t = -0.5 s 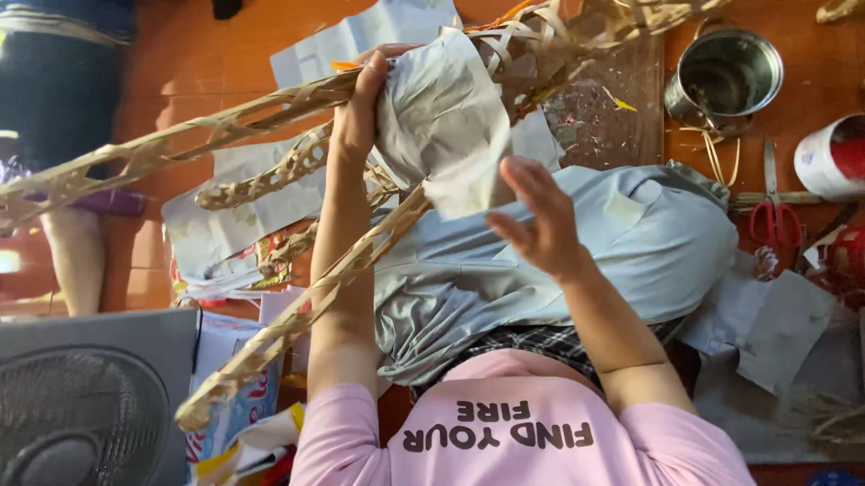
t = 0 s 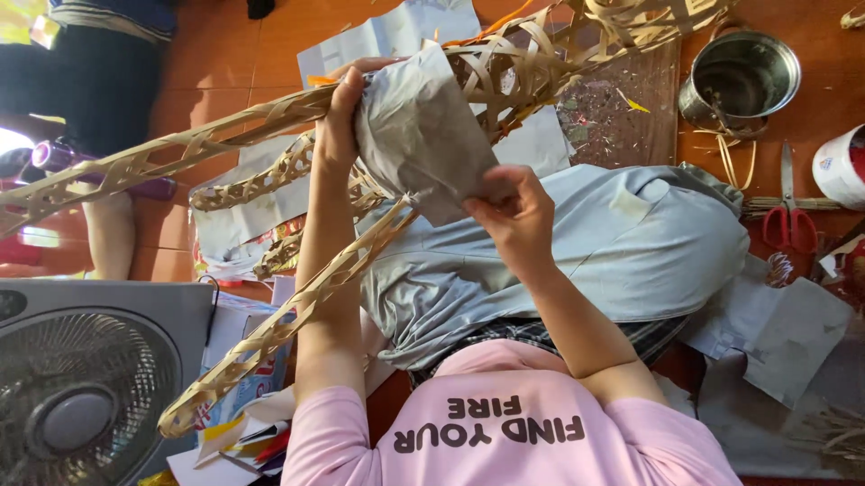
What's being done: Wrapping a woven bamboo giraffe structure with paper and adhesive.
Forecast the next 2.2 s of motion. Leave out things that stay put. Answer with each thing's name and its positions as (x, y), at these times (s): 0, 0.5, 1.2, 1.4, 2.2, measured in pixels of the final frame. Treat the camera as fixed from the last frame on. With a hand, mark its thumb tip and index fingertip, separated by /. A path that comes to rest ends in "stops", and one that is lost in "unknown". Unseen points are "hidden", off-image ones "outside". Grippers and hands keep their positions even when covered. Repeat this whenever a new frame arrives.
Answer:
woven bamboo giraffe frame: (439, 115) (431, 120) (430, 121) (424, 106) (416, 167)
grey paper sheet: (426, 132) (413, 145) (424, 136) (420, 121) (424, 144)
left hand: (356, 74)/(400, 67) (347, 88)/(392, 81) (370, 85)/(404, 76) (365, 62)/(393, 64) (410, 70)/(414, 89)
right hand: (469, 203)/(487, 181) (477, 186)/(482, 180) (481, 195)/(487, 161) (484, 200)/(486, 159) (457, 199)/(457, 186)

